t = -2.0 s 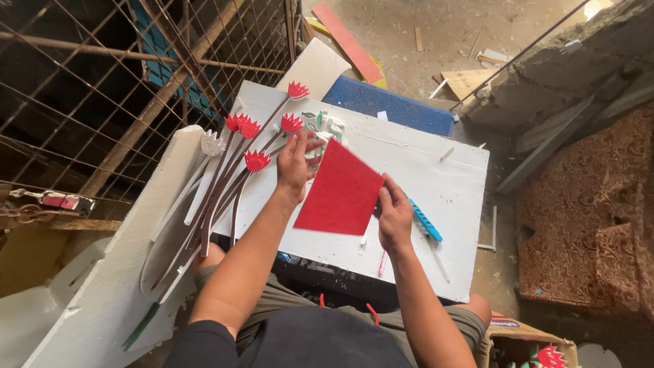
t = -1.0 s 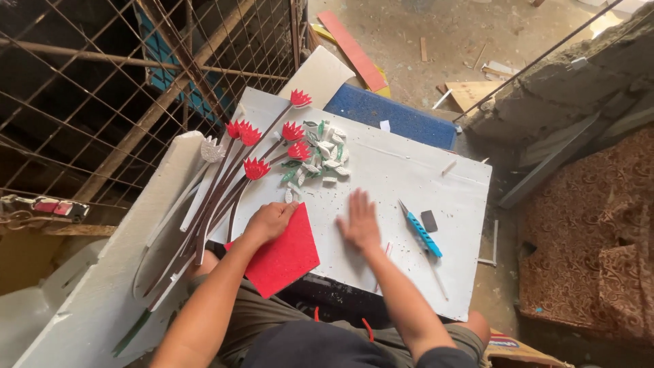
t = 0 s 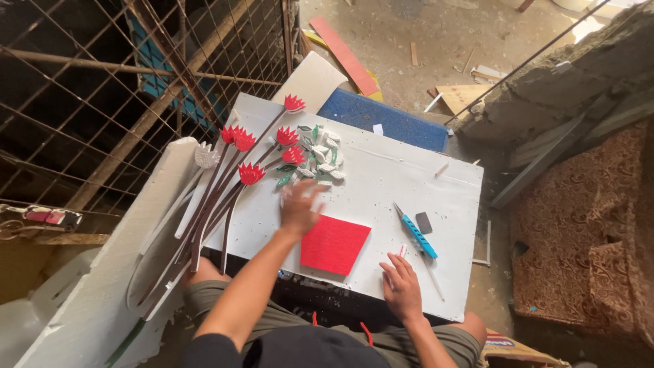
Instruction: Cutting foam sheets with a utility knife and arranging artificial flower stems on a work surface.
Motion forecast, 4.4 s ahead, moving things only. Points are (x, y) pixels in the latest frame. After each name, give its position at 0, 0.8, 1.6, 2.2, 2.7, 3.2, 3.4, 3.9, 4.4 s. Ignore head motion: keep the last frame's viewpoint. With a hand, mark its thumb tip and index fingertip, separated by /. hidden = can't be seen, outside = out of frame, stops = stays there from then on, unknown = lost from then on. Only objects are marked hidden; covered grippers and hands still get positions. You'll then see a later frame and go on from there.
red foam flower with long bowed stem: (233, 173) (236, 170) (234, 171) (343, 199) (350, 206) stops
red foam flower with short curved stem: (229, 214) (229, 214) (229, 214) (229, 214) (229, 214) (229, 214) (229, 214) (230, 208) (215, 192)
red foam flower with long thin stem: (201, 209) (201, 209) (201, 209) (201, 209) (201, 209) (201, 209) (201, 209) (215, 196) (217, 201)
red foam flower with medium straight stem: (217, 191) (217, 191) (217, 191) (217, 191) (217, 191) (217, 191) (217, 191) (229, 189) (233, 188)
left hand: (319, 204)/(324, 188) (218, 197)/(209, 186) (225, 197)/(219, 194) (339, 235)/(331, 222) (353, 240)/(343, 225) (268, 218)/(262, 211) (238, 207)/(203, 195) (236, 213)/(211, 194) (221, 200)/(214, 199)
right hand: (385, 278)/(381, 265) (339, 272)/(356, 238) (339, 272)/(356, 239) (343, 263)/(359, 227) (350, 255)/(360, 224) (356, 253)/(363, 238) (352, 256)/(357, 241) stops

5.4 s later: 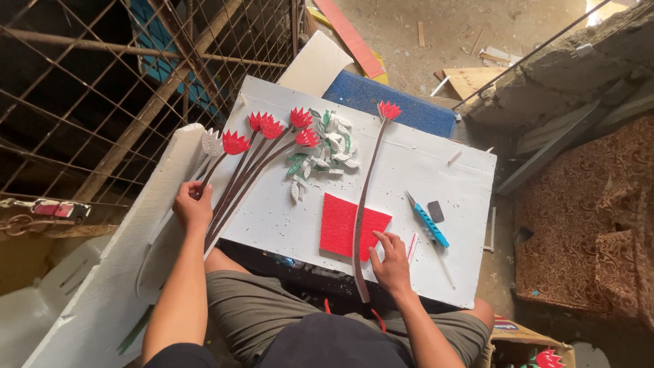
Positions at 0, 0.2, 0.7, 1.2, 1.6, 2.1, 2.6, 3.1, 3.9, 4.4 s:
red foam flower with short curved stem: (203, 184) (245, 179) (375, 214) (407, 222) (401, 211) (400, 198) (394, 199) (414, 189) (393, 199) (390, 209)
red foam flower with long bent stem: (230, 206) (230, 206) (230, 206) (237, 201) (233, 201) (313, 217) (363, 220) (388, 206) (375, 209) (375, 209)
red foam flower with long thin stem: (222, 199) (222, 199) (222, 199) (229, 188) (229, 191) (317, 191) (354, 184) (346, 183) (345, 186) (341, 185)
red foam flower with medium straight stem: (239, 181) (239, 181) (239, 181) (241, 177) (241, 175) (325, 174) (356, 173) (351, 170) (350, 181) (348, 180)
red foam flower with gently curved stem: (248, 175) (248, 175) (248, 175) (252, 170) (250, 166) (336, 165) (370, 165) (363, 164) (353, 172) (348, 173)
left hand: (210, 188)/(201, 186) (260, 192)/(251, 188) (360, 221)/(351, 217) (248, 197)/(223, 182) (240, 199)/(226, 191) (333, 204)/(316, 189) (366, 181)/(351, 182) (357, 185)/(345, 178) (349, 197)/(340, 186) (347, 199)/(337, 187)
right hand: (370, 248)/(373, 232) (368, 245)/(373, 233) (358, 249)/(367, 244) (394, 254)/(401, 250) (389, 245)/(393, 240) (368, 227)/(371, 227) (352, 229)/(362, 219) (380, 216)/(389, 209) (371, 223)/(379, 221) (372, 235)/(380, 233)

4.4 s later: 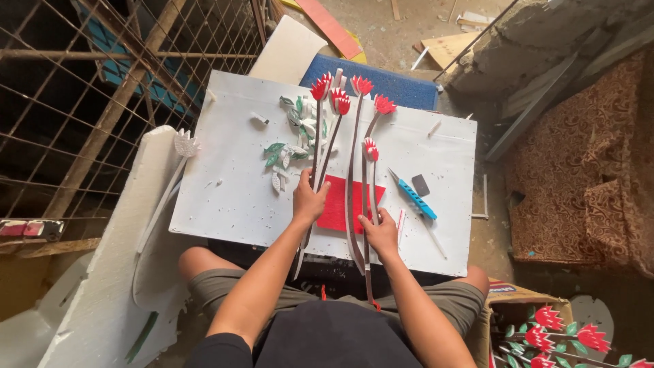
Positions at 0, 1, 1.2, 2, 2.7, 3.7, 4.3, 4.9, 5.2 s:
red foam pot cutout: (344, 204) (344, 204) (344, 204) (344, 204) (344, 204) (344, 204) (344, 182) (341, 190) (341, 190)
pile of green and white foam leaves: (295, 138) (295, 138) (295, 138) (295, 138) (297, 121) (267, 139) (273, 149) stops
red foam flower with short curved stem: (373, 190) (365, 190) (380, 190) (379, 164) (404, 168) (376, 173) (399, 180) (359, 188) (363, 189)
red foam flower with long thin stem: (314, 172) (328, 179) (321, 173) (355, 163) (375, 159) (352, 159) (376, 164) (326, 177) (331, 178)
red foam flower with medium straight stem: (325, 166) (338, 175) (333, 166) (369, 156) (390, 156) (365, 160) (385, 170) (343, 170) (346, 166)
red foam flower with gently curved stem: (320, 158) (333, 169) (328, 153) (376, 143) (396, 128) (360, 136) (390, 151) (333, 162) (336, 163)
left hand: (328, 185)/(317, 175) (344, 201)/(328, 181) (342, 191)/(325, 177) (347, 168)/(361, 167) (314, 146)/(312, 139) (306, 168)/(309, 153) (335, 184)/(332, 164) (343, 192)/(328, 180) (343, 190)/(332, 184)
right hand: (358, 218)/(367, 215) (355, 221)/(363, 223) (362, 215)/(370, 222) (354, 182)/(352, 186) (375, 190)/(372, 188) (352, 198)/(351, 192) (371, 198)/(374, 193) (337, 214)/(339, 205) (337, 217)/(338, 209)

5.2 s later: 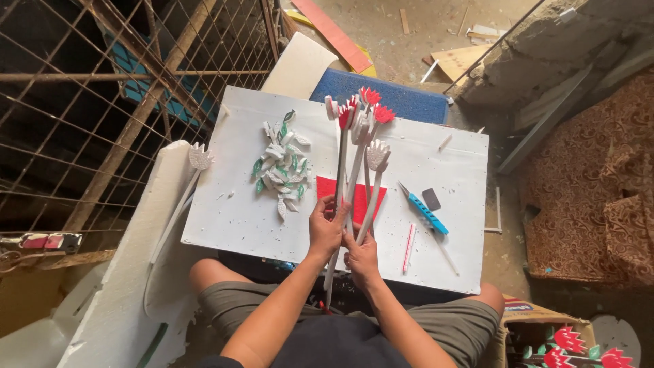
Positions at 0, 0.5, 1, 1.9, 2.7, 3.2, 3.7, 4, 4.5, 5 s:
red foam flower with short curved stem: (371, 204) (420, 204) (450, 214) (409, 200) (390, 204) (381, 206) (377, 210) (374, 211) (392, 211) (369, 212)
red foam flower with medium straight stem: (354, 182) (395, 179) (428, 182) (385, 176) (328, 193) (329, 191) (337, 193) (347, 198) stops
red foam flower with gently curved stem: (343, 179) (377, 194) (407, 201) (374, 191) (371, 183) (356, 180) (361, 179) (360, 182) (383, 190) (363, 186)
left hand: (350, 205)/(340, 199) (344, 188)/(333, 179) (350, 190)/(337, 181) (377, 209)/(373, 203) (329, 196)/(332, 192) (330, 190)/(335, 187) (339, 202)/(345, 199) (345, 207)/(351, 206) (340, 210)/(345, 208) (358, 220)/(345, 210)
right hand: (345, 232)/(346, 224) (377, 222)/(384, 213) (403, 227)/(413, 220) (371, 224)/(380, 215) (373, 230)/(370, 230) (362, 231)/(361, 228) (356, 235)/(356, 230) (352, 239)/(352, 232) (376, 241)/(375, 234) (357, 243)/(358, 235)

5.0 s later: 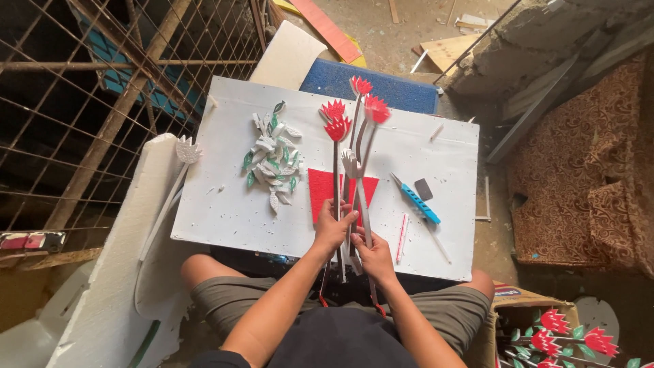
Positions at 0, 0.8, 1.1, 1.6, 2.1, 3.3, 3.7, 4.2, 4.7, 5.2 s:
red foam flower with short curved stem: (364, 204) (384, 186) (371, 181) (389, 167) (373, 181) (374, 188) (382, 183) (374, 180) stops
red foam flower with medium straight stem: (337, 194) (323, 194) (313, 194) (315, 196) (311, 196) (316, 197) (315, 197) (313, 198) (314, 197) (325, 197)
red foam flower with gently curved stem: (358, 179) (342, 176) (328, 177) (326, 181) (324, 181) (327, 183) (326, 183) (325, 184) (327, 181) (340, 181)
left hand: (352, 213)/(339, 203) (343, 214)/(330, 204) (334, 213)/(321, 200) (331, 217)/(319, 204) (330, 215)/(318, 203) (332, 216)/(321, 204) (331, 216)/(319, 205) (329, 217)/(318, 206) (331, 215)/(321, 205) (342, 213)/(331, 203)
right hand: (352, 236)/(353, 228) (378, 210)/(378, 208) (368, 210)/(368, 202) (387, 193)/(383, 189) (361, 213)/(370, 210) (359, 217)/(367, 218) (378, 205)/(378, 200) (367, 201)/(374, 190) (368, 198)/(377, 190) (333, 237)/(338, 222)

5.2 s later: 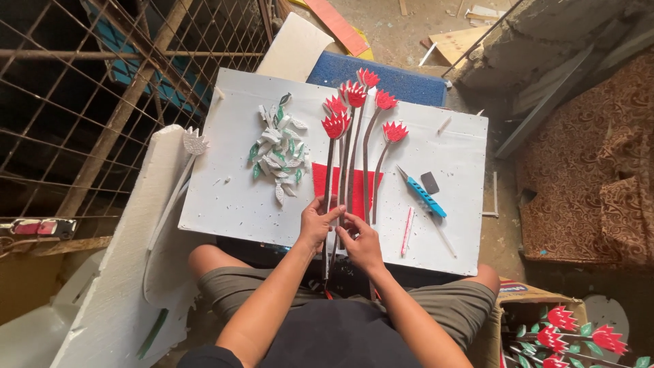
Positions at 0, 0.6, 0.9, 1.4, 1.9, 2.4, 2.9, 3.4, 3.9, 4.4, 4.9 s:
red foam flower with medium straight stem: (328, 190) (324, 189) (335, 189) (383, 182) (387, 182) (381, 175) (387, 167) (387, 165) (403, 156) (375, 163) (369, 161)
red foam flower with gently curved stem: (343, 174) (359, 175) (343, 172) (398, 166) (402, 163) (392, 156) (396, 154) (395, 153) (419, 141) (391, 146) (383, 147)
red foam flower with white back: (170, 195) (170, 195) (170, 195) (177, 185) (171, 171) (325, 182) (328, 168) (327, 164) (350, 160) (362, 156) (357, 159)
left hand: (345, 206)/(334, 196) (331, 195)/(331, 190) (346, 202)/(340, 193) (177, 183)/(174, 175) (175, 179)/(170, 184) (323, 178)/(320, 170) (329, 164)/(325, 159) (325, 161)/(322, 156) (350, 160)/(346, 155) (343, 166)/(341, 165) (338, 174)/(333, 176)
right hand: (336, 230)/(341, 215) (344, 233)/(350, 219) (343, 233)/(347, 221) (384, 223)/(387, 210) (380, 222)/(389, 212) (374, 204)/(380, 199) (379, 190)/(381, 188) (376, 190)/(382, 187) (387, 182)/(393, 182) (351, 192)/(361, 192) (343, 189)/(354, 190)

